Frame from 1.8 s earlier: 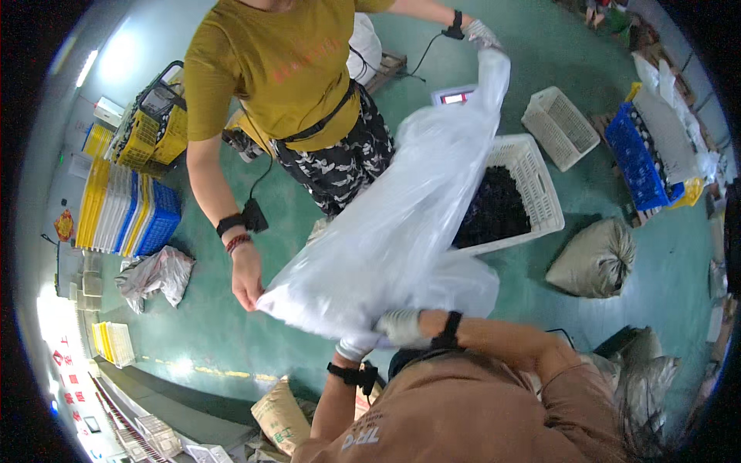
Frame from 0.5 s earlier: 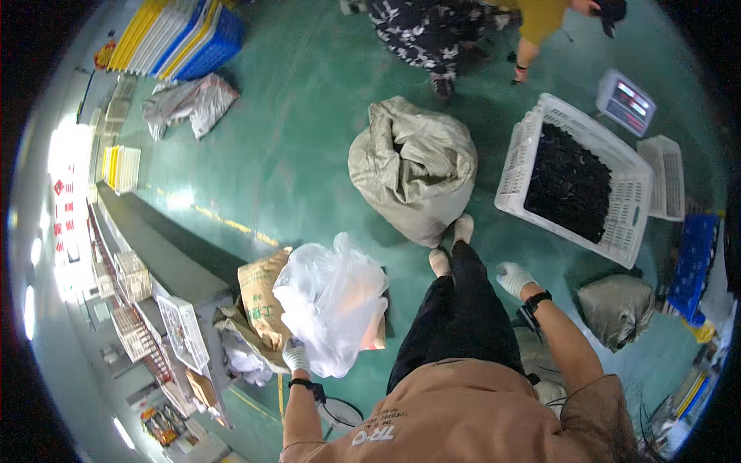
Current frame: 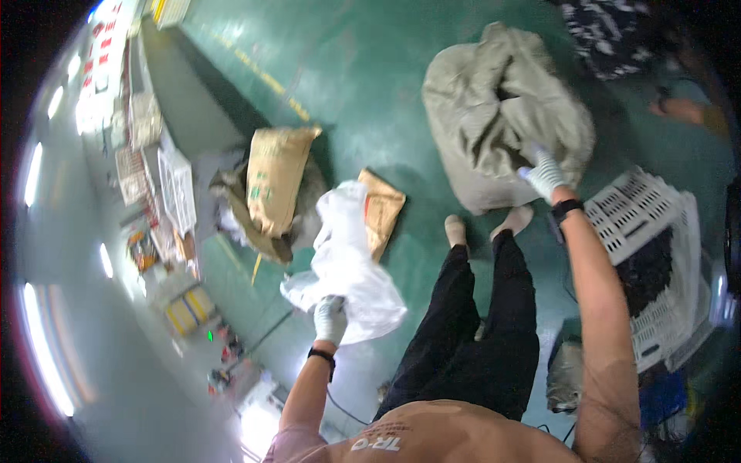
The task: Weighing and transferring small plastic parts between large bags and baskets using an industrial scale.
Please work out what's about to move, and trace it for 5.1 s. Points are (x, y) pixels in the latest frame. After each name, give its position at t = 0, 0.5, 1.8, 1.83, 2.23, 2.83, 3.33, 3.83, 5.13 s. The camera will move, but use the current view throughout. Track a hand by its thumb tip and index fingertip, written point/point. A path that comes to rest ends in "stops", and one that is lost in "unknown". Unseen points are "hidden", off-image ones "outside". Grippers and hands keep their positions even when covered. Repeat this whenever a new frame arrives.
translucent white plastic bag: (345, 266) (415, 262) (356, 245) stops
grey-green woven sack: (507, 119) (496, 115) (463, 154) (473, 153) (470, 165) (478, 165) (488, 157) (478, 167) (471, 167)
left hand: (330, 310)/(334, 307) (395, 306)/(391, 305) (416, 197)/(426, 194) (416, 192)/(427, 190) (407, 243)/(418, 241) (416, 252)/(434, 242) (402, 232)/(417, 220) (395, 246)/(404, 238) (388, 234)/(397, 228)
right hand: (511, 168)/(522, 143) (487, 136)/(492, 107) (436, 260)/(443, 238) (438, 256)/(448, 226) (424, 236)/(432, 219) (436, 226)/(439, 210) (453, 222)/(466, 214) (514, 196)/(524, 176) (499, 196)/(503, 188)

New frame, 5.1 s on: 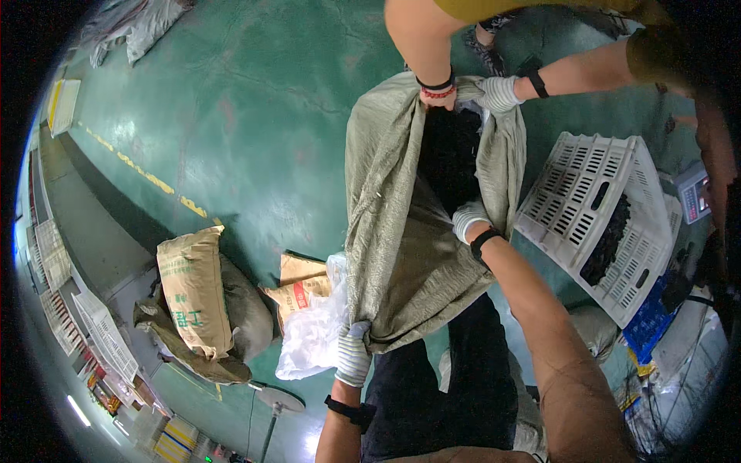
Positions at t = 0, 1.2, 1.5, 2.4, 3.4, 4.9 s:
grey-green woven sack: (428, 211) (494, 229) (463, 233) outside hidden (697, 276)
left hand: (365, 325)/(371, 312) (425, 356)/(430, 352) (451, 358)/(455, 356) (344, 326)/(372, 335) unknown
right hand: (460, 227)/(459, 216) (478, 317)/(448, 303) (426, 308)/(412, 310) outside unknown

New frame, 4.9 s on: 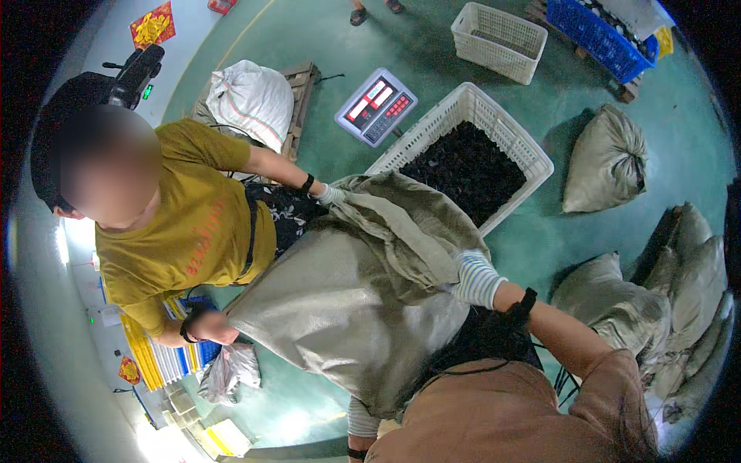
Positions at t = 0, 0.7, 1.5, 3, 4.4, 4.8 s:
grey-green woven sack: (359, 289) (364, 291) (347, 289) (351, 308) (357, 296) (373, 274)
right hand: (444, 286)/(450, 267) (446, 238)/(445, 219) (415, 269)/(417, 257) (438, 254)/(432, 241) (375, 299)/(392, 298) (386, 327)/(397, 323)

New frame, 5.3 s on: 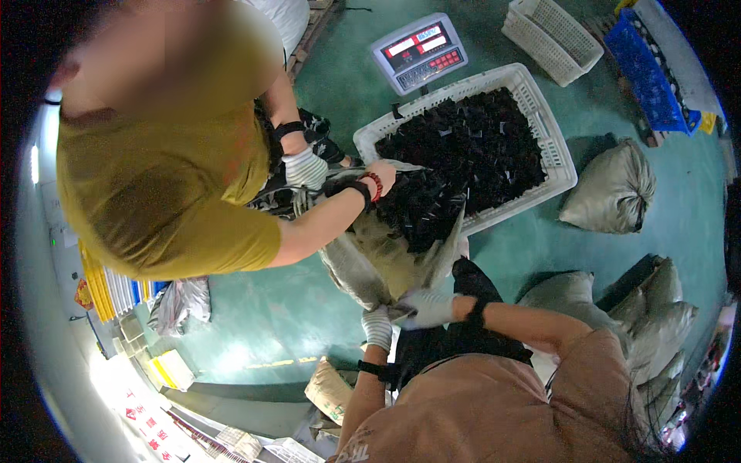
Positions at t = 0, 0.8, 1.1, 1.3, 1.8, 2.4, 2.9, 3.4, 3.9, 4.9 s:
grey-green woven sack: (382, 243) (376, 250) (359, 276) (345, 300) (304, 376) (350, 320) (351, 298) (359, 287) (327, 273) (327, 273)
left hand: (386, 313)/(383, 316) (359, 337)/(358, 332) (342, 335)/(342, 330) (337, 342)/(338, 335) (310, 386)/(307, 374) (359, 361)/(358, 354) (362, 350)/(366, 345) (371, 339)/(373, 336) (391, 391)/(395, 383) (412, 174)/(420, 185)
right hand: (407, 323)/(400, 307) (450, 217)/(451, 208) (445, 250)/(441, 237) (429, 293)/(417, 284) (363, 397)/(359, 396) (426, 292)/(437, 276) (450, 263)/(451, 247) (530, 253)/(527, 250) (630, 379)/(628, 380) (513, 124)/(519, 131)

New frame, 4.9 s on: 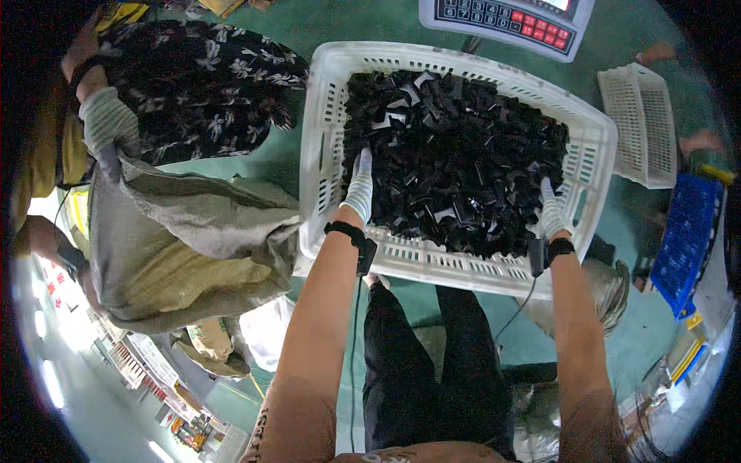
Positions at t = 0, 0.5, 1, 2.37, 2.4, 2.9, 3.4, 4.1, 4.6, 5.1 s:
handful of black plastic parts: hidden (477, 195) (434, 208) hidden hidden hidden hidden hidden hidden hidden
handful of black plastic parts: hidden hidden hidden hidden hidden hidden (486, 199) (371, 236) (167, 249) hidden
left hand: (370, 147)/(375, 163) (476, 174)/(463, 167) (428, 195)/(408, 171) (362, 174)/(351, 161) (360, 170)/(347, 158) (427, 151)/(410, 149) (476, 186)/(467, 180) (335, 215)/(337, 164) (151, 247)/(163, 226) (301, 237)/(294, 201)
right hand: (545, 178)/(542, 186) (492, 181)/(480, 176) (469, 190)/(439, 177) (558, 198)/(557, 196) (561, 193)/(559, 191) (511, 160)/(512, 163) (506, 181)/(497, 171) (418, 205)/(413, 143) (147, 232)/(156, 212) (438, 248)/(456, 221)

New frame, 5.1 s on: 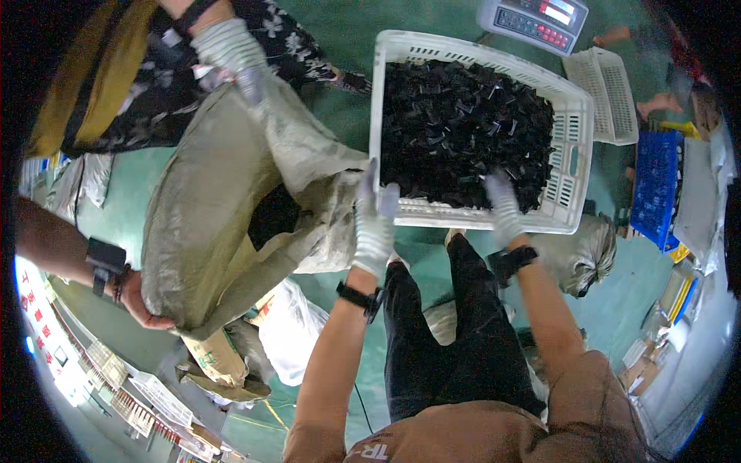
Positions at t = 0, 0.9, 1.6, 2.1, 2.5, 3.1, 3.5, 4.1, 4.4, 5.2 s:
handful of black plastic parts: hidden (486, 167) (365, 192) hidden hidden hidden hidden hidden hidden hidden
handful of black plastic parts: hidden hidden hidden hidden hidden hidden (490, 149) (496, 156) (374, 185) hidden
left hand: (396, 186)/(372, 161) (476, 157)/(465, 152) (354, 177)/(345, 172) (210, 299)/(206, 297) (350, 242)/(338, 220) (436, 113)/(417, 126) (490, 139)/(468, 136) (499, 151)/(472, 141) (370, 174)/(340, 163) (261, 238)/(252, 229)
right hand: (479, 197)/(489, 173) (496, 150)/(478, 149) (367, 153)/(359, 144) (311, 230)/(304, 221) (487, 167)/(482, 169) (516, 115)/(521, 121) (501, 145)/(493, 140) (514, 147)/(503, 136) (390, 160)/(382, 141) (358, 217)/(356, 209)

